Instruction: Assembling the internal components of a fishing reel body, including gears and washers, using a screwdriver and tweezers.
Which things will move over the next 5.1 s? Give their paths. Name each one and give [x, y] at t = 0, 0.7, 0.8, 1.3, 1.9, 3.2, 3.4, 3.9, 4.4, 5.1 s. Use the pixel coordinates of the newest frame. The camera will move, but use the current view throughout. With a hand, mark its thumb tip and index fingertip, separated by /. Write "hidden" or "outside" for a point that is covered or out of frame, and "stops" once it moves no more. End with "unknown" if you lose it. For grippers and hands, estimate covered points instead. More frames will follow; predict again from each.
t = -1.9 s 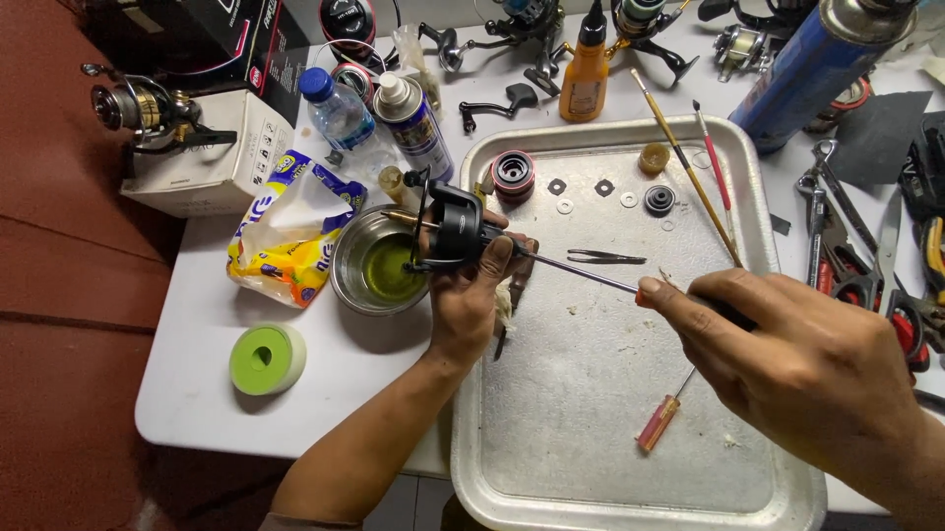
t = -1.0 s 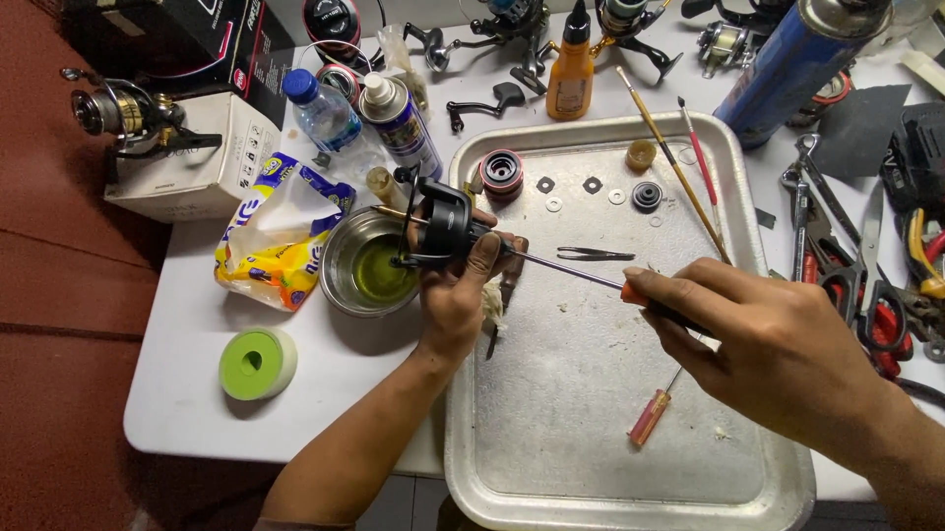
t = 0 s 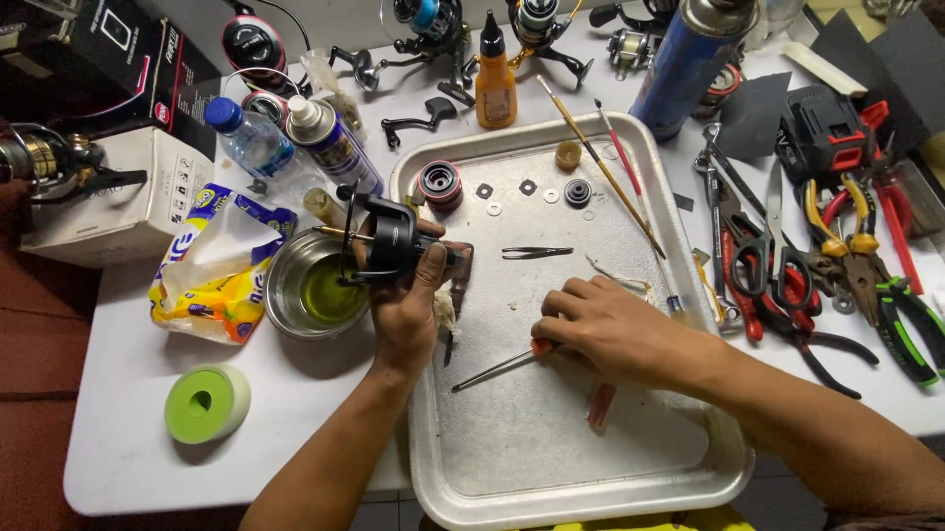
black spinning reel body: [393, 243] [425, 243] [425, 245] [421, 243] [406, 240] [409, 244] [409, 246] [406, 243] [408, 243] [354, 234]
black and orange screwdriver: [543, 347] [583, 461] stops
yellow screwdriver with orange shaft: [709, 286] [709, 286] [709, 286] [701, 269] [721, 176] [579, 406] [542, 311] [544, 282] [544, 278] [535, 281]
left hand: [436, 245]/[394, 218] [466, 260]/[434, 236] [467, 260]/[435, 238] [458, 261]/[424, 220] [444, 261]/[409, 213] [441, 260]/[451, 241] [440, 259]/[458, 250] [447, 261]/[434, 241] [450, 263]/[437, 241] [391, 237]/[360, 213]
right hand: [553, 347]/[552, 338] [732, 251]/[733, 243] [713, 255]/[715, 248] [684, 229]/[704, 243] [743, 147]/[742, 144] [583, 434]/[575, 410] [573, 335]/[533, 308] [569, 305]/[549, 280] [573, 307]/[550, 276] [550, 297]/[534, 273]

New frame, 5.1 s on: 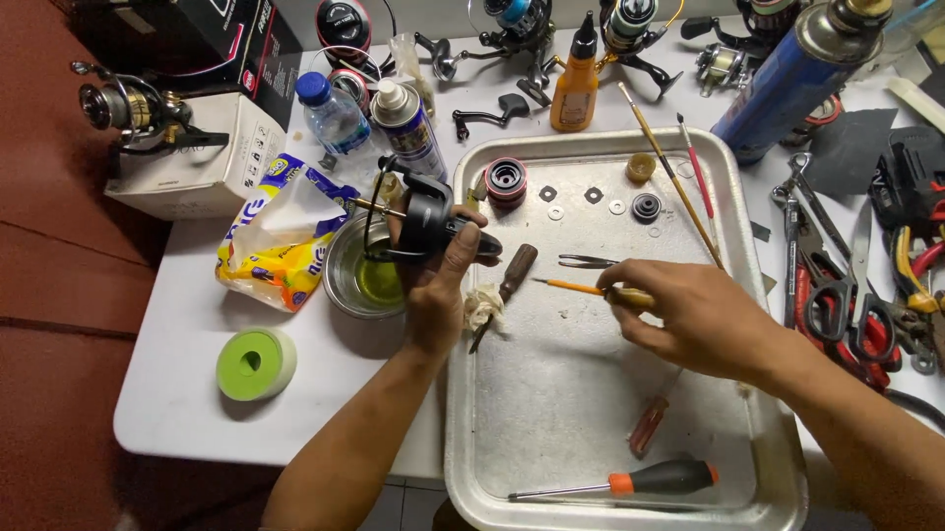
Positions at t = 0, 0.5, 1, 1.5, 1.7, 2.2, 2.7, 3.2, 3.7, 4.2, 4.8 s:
black spinning reel body: [428, 221] [455, 223] [470, 222] [485, 226] [483, 227] [486, 229] [485, 227] [485, 231] [484, 231] [493, 236] [494, 236]
yellow screwdriver with orange shaft: [610, 294] [524, 292] [509, 312] [507, 319] [520, 321] [620, 280] [622, 280] [623, 284] stops
left hand: [464, 229]/[436, 201] [508, 234]/[487, 216] [516, 248]/[499, 230] [528, 245]/[517, 230] [529, 241]/[520, 233] [510, 253]/[490, 207] [509, 250]/[480, 203] [517, 255]/[485, 206] [518, 253]/[496, 220] [523, 256]/[499, 213] [525, 258]/[504, 219]
right hand: [612, 311]/[598, 284] [536, 304]/[535, 294] [524, 314]/[528, 313] [524, 321]/[531, 323] [540, 329]/[542, 322] [628, 308]/[601, 271] [633, 303]/[605, 275] [628, 308]/[603, 278] [628, 309]/[606, 281] [638, 303]/[607, 283] [618, 289]/[602, 283]

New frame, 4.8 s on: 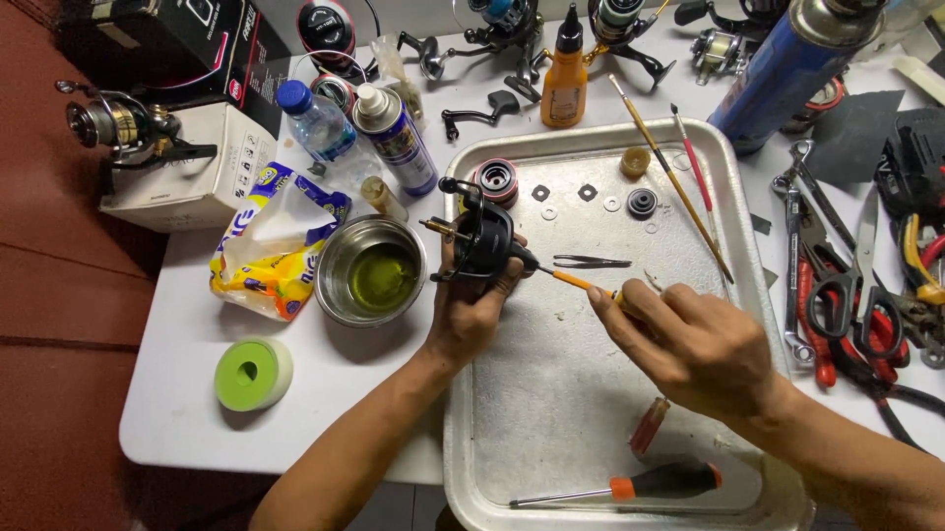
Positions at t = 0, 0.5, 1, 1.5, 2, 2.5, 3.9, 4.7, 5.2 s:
black spinning reel body: [484, 242] [473, 233] stops
yellow screwdriver with orange shaft: [610, 294] [619, 288] [621, 294] [625, 288] [619, 270] [620, 278] [624, 288] stops
left hand: [516, 264]/[494, 223] [510, 256]/[495, 227] [510, 255]/[507, 231] [507, 259]/[476, 210] [499, 256]/[484, 225] [502, 258]/[489, 225] [519, 265]/[507, 238] [517, 261]/[489, 224] [517, 263]/[487, 214]
right hand: [610, 295]/[594, 289] [647, 315]/[641, 248] [630, 316]/[618, 292] [657, 315]/[637, 260] [671, 286]/[667, 247] [675, 288]/[668, 252] [685, 286]/[659, 250] [680, 299]/[666, 244] [687, 285]/[662, 243]

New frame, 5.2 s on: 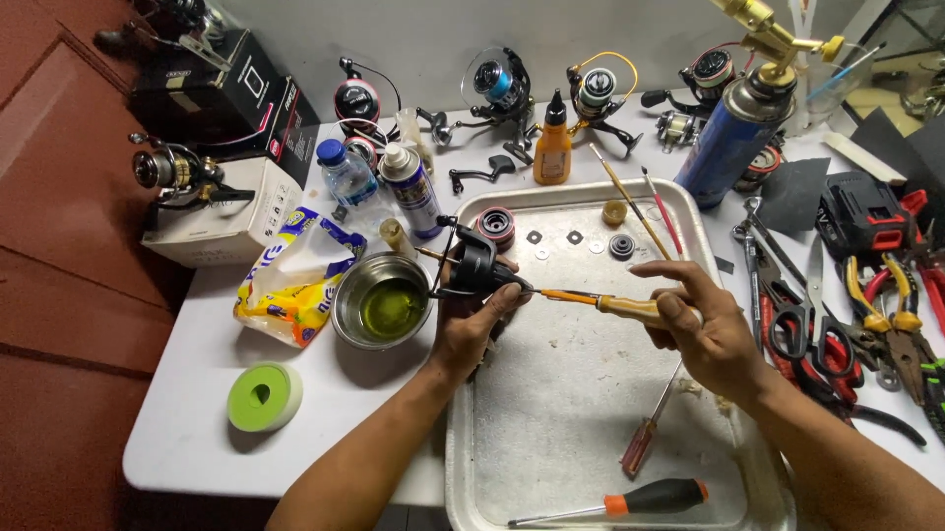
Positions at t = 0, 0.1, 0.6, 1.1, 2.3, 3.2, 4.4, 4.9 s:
left hand: [514, 287]/[489, 247] [514, 288]/[487, 246] [514, 288]/[490, 249] [516, 289]/[492, 248] [511, 285]/[481, 247] [515, 285]/[482, 245] [517, 287]/[501, 266] [517, 287]/[513, 273]
right hand: [656, 301]/[635, 268] [649, 313]/[638, 264] [641, 326]/[644, 260] [678, 301]/[648, 265] [661, 309]/[661, 242] [663, 306]/[651, 259] [664, 298]/[651, 254] [651, 310]/[650, 260]

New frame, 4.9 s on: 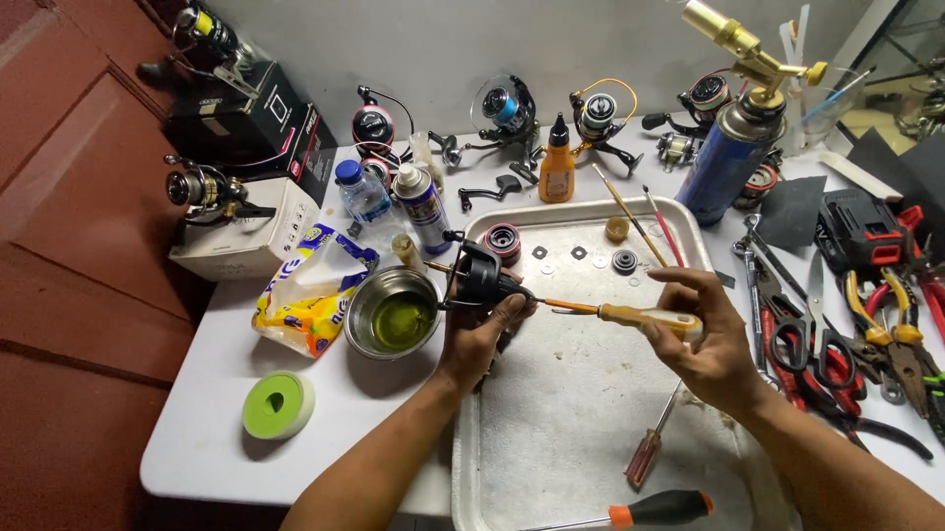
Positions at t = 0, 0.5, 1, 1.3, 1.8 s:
right hand: [648, 319]/[647, 271] [659, 313]/[644, 272] [667, 307]/[651, 270] [661, 318]/[651, 275] [667, 321]/[653, 272]

